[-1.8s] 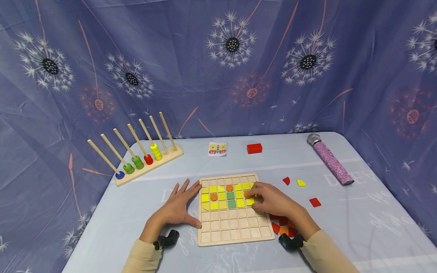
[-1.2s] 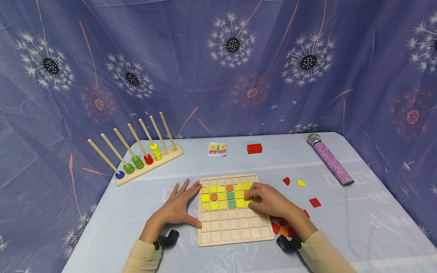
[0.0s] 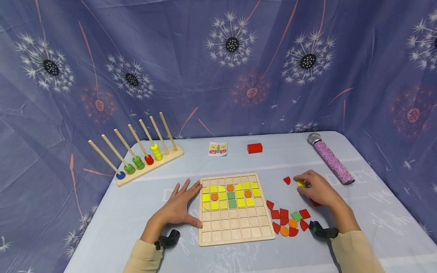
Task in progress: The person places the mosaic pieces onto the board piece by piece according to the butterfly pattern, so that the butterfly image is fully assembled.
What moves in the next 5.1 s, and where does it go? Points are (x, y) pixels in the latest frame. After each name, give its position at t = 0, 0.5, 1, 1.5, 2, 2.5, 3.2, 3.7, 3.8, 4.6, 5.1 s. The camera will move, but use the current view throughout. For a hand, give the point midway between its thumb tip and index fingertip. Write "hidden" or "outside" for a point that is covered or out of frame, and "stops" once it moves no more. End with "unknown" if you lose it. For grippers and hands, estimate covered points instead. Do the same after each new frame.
wooden grid mosaic board: (235, 209) (235, 209) (235, 209) (235, 209) (235, 209) (235, 209) (235, 209) (235, 209) (236, 209) (252, 205) (254, 205)
yellow quarter-circle tile: (300, 184) (296, 186) (293, 189) (277, 192) (261, 200) (257, 200) (256, 200) (267, 197) stops
red quarter-circle tile: (270, 205) (270, 205) (270, 205) (270, 205) (270, 205) (270, 205) (270, 205) (270, 205) (270, 205) (270, 205) (286, 198)
right hand: (298, 185) (297, 188) (293, 192) (276, 196) (259, 205) (257, 204) (255, 205) (269, 196) (275, 194) (290, 194) (288, 199)

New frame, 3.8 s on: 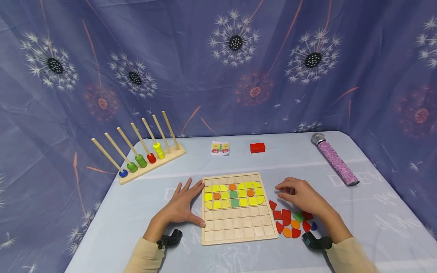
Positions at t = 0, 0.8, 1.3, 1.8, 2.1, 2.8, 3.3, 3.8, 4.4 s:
wooden grid mosaic board: (238, 209) (254, 205) stops
red quarter-circle tile: (272, 205) (272, 205) (289, 200) (291, 198) (290, 198) (289, 195) (268, 196) (246, 204) (228, 210)
left hand: (205, 205) (220, 203) (223, 203) unknown
right hand: (278, 195) (293, 195) (291, 200) (290, 200) (291, 199) (289, 196) (267, 199) (245, 208) (227, 214)

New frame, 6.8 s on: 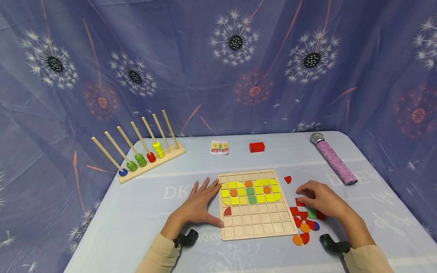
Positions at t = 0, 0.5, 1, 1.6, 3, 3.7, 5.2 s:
red square tile: (300, 202) (297, 199) (276, 198) (246, 206) (235, 211) stops
right hand: (299, 200) (297, 203) (275, 202) (245, 211) (233, 215) (255, 199) (294, 207)

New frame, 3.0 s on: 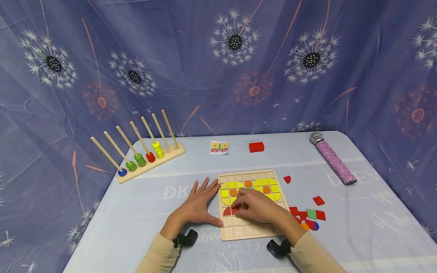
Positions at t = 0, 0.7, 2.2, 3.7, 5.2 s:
red square tile: (294, 211) hidden (294, 203) (245, 209) (245, 210)
right hand: (233, 215) (255, 199) (293, 207) (243, 213) (272, 209)

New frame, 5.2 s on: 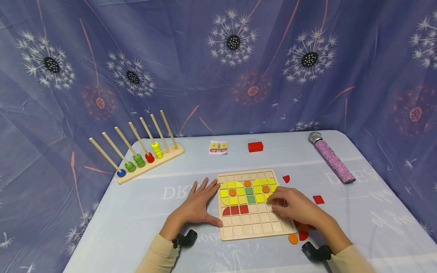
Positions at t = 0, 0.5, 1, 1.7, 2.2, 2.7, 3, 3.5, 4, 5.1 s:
green square tile: hidden (311, 211) (311, 213) (288, 206) (265, 205) (254, 208) stops
right hand: (271, 209) (305, 214) (310, 216) (287, 209) (265, 209) (253, 212) (251, 213) (251, 213) (269, 199) (314, 192)

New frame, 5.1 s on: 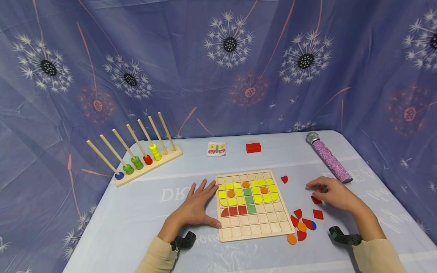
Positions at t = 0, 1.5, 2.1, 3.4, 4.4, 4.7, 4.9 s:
red square tile: (316, 199) (274, 203) (262, 207) stops
red square tile: (318, 215) (318, 215) (318, 215) hidden (319, 215) (315, 211) (307, 207)
right hand: (312, 192) (274, 207) (262, 211) (267, 209) (320, 217) (317, 215) (310, 212)

